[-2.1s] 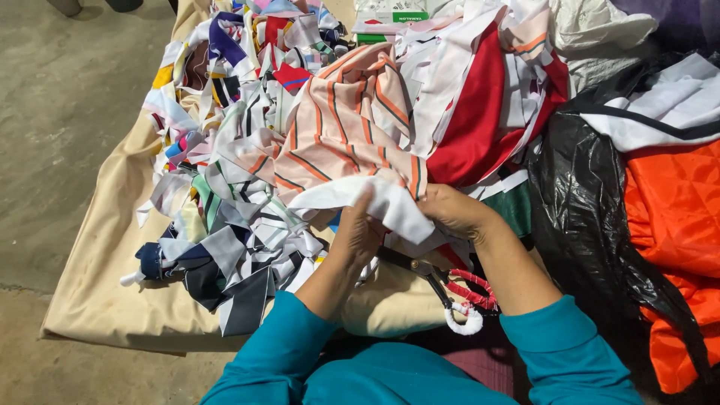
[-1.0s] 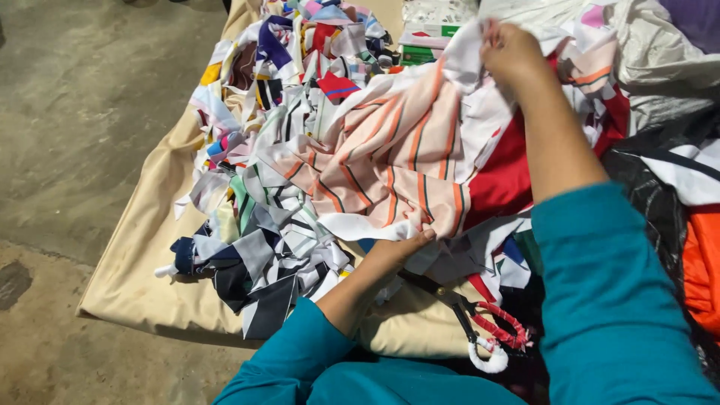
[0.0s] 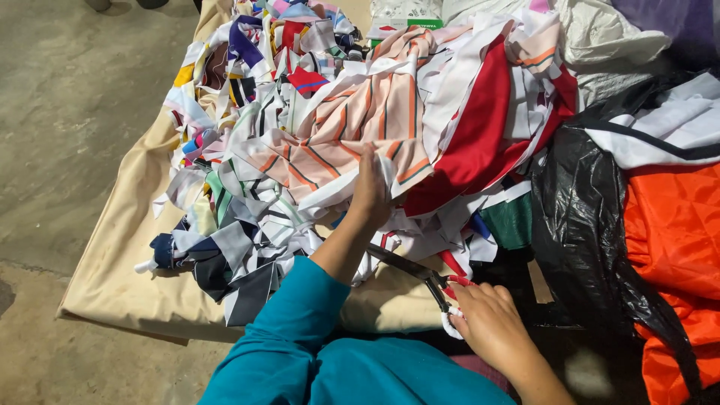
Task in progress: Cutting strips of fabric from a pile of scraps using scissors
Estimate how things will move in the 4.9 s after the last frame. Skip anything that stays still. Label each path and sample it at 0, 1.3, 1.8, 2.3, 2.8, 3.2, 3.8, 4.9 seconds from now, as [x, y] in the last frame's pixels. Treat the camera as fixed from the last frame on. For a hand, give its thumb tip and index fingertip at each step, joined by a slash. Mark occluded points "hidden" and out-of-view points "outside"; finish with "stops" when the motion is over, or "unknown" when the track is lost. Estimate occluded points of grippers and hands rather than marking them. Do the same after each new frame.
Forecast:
large scissors with red and white wrapped handles: [431, 278] [471, 311] [505, 322] [437, 271] [430, 217] [425, 195] [422, 193] [422, 204]
left hand: [368, 143]/[395, 148] [389, 155]/[396, 141] [387, 147]/[396, 141] [384, 144]/[407, 135] [377, 121]/[405, 114] [388, 117]/[410, 112] [399, 121]/[411, 118] [388, 128]/[404, 125]
right hand: [453, 320]/[449, 284] [494, 345]/[478, 347] [510, 385]/[497, 360] [444, 318]/[427, 304] [428, 256]/[421, 248] [424, 224]/[416, 218] [416, 221]/[411, 218] [419, 229]/[413, 233]

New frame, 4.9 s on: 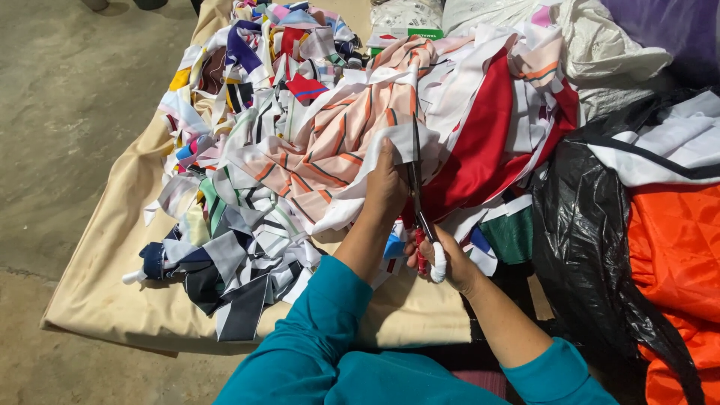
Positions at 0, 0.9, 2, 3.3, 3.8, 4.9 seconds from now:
large scissors with red and white wrapped handles: [420, 213] [429, 224] [431, 228] [433, 231] [433, 229] [427, 237]
left hand: [387, 137]/[403, 134] [405, 138]/[409, 138] [414, 149]/[414, 169] [429, 164]/[425, 174] [434, 155]/[425, 164] [398, 165]/[408, 172]
right hand: [417, 237]/[410, 241] [425, 249]/[422, 255] [421, 252]/[422, 265] [425, 253]/[418, 260] [422, 253]/[417, 273] [423, 262]/[417, 267]

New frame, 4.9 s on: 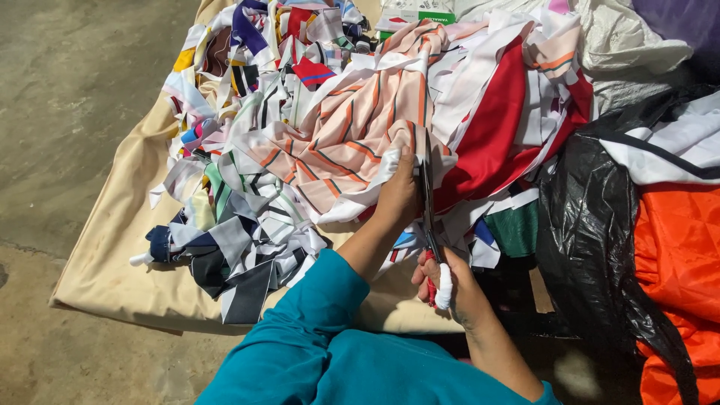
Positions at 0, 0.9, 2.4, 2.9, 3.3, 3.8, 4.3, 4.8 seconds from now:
left hand: [403, 157]/[413, 164] [414, 150]/[413, 169] [405, 147]/[422, 146] [392, 153]/[420, 147] [390, 159]/[413, 150] [416, 128]/[427, 131] [410, 132]/[415, 139] [386, 151]/[408, 148]

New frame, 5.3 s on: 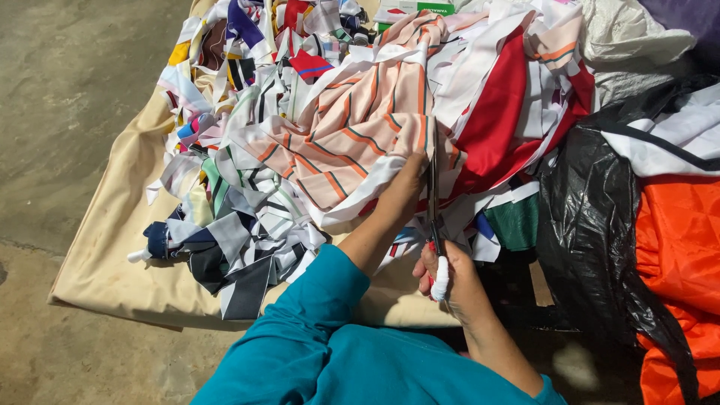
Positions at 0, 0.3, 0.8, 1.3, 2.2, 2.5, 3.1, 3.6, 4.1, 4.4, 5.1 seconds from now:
left hand: [404, 143]/[420, 149] [406, 120]/[411, 125] [388, 139]/[419, 135] [397, 131]/[413, 132] [387, 129]/[411, 137] [408, 118]/[410, 130] [412, 132]/[431, 126] [416, 133]/[435, 128] [411, 133]/[428, 129] [407, 121]/[413, 122] [417, 135]/[427, 132]
right hand: [420, 245]/[416, 265] [415, 253]/[414, 274] [421, 243]/[412, 251] [422, 241]/[412, 250] [416, 247]/[414, 269] [415, 251]/[414, 272] [425, 245]/[409, 250] [425, 243]/[415, 251] [417, 241]/[413, 262] [415, 253]/[414, 265] [425, 240]/[410, 244]

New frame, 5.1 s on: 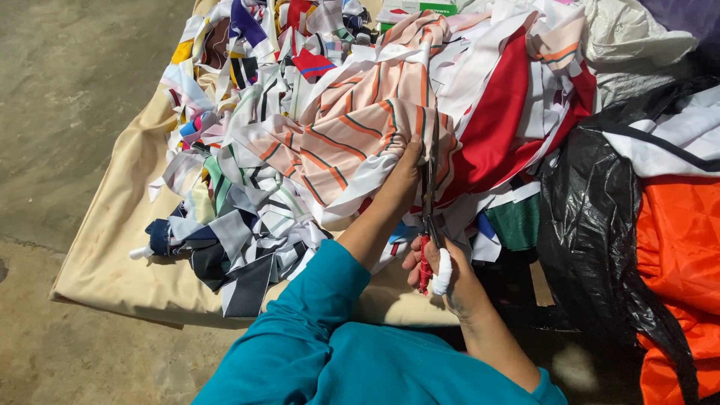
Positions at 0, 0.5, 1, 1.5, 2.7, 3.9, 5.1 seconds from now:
left hand: [420, 134]/[430, 132] [414, 131]/[425, 129] [423, 127]/[427, 128] [428, 133]/[440, 130] [432, 132]/[433, 125] [423, 131]/[427, 124] [432, 142]/[432, 150]
right hand: [427, 238]/[413, 243] [425, 238]/[416, 248] [418, 250]/[415, 267] [428, 243]/[414, 249] [425, 233]/[417, 245] [424, 241]/[416, 246] [426, 234]/[418, 242]

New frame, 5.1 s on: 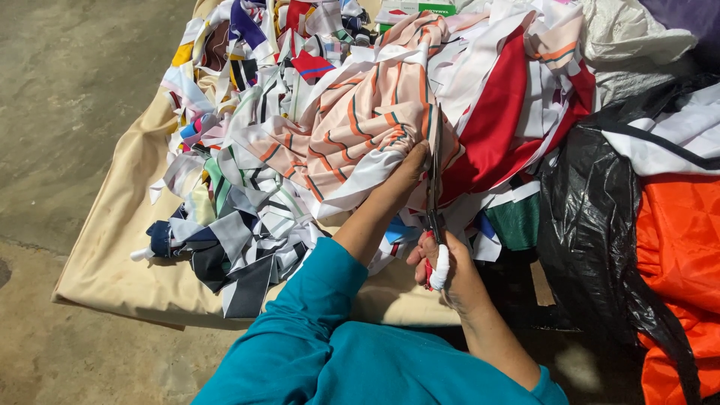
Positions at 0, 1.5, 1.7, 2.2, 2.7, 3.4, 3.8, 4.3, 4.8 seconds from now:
large scissors with red and white wrapped handles: [434, 209] [433, 213] [433, 213] [435, 210] [428, 220] [429, 213] [429, 213] [431, 209] [424, 221]
left hand: [431, 142]/[431, 150] [428, 134]/[431, 131] [427, 131]/[430, 129] [429, 130]/[428, 139] [423, 121]/[424, 121] [427, 133]/[429, 130] [431, 129]/[438, 128] [430, 133]/[435, 133] [415, 121]/[425, 119]
right hand: [425, 233]/[418, 242] [422, 242]/[417, 249] [421, 243]/[418, 251] [418, 234]/[413, 248] [417, 246]/[411, 259] [424, 237]/[415, 243] [420, 241]/[413, 246] [424, 234]/[415, 241] [415, 249]/[410, 261]

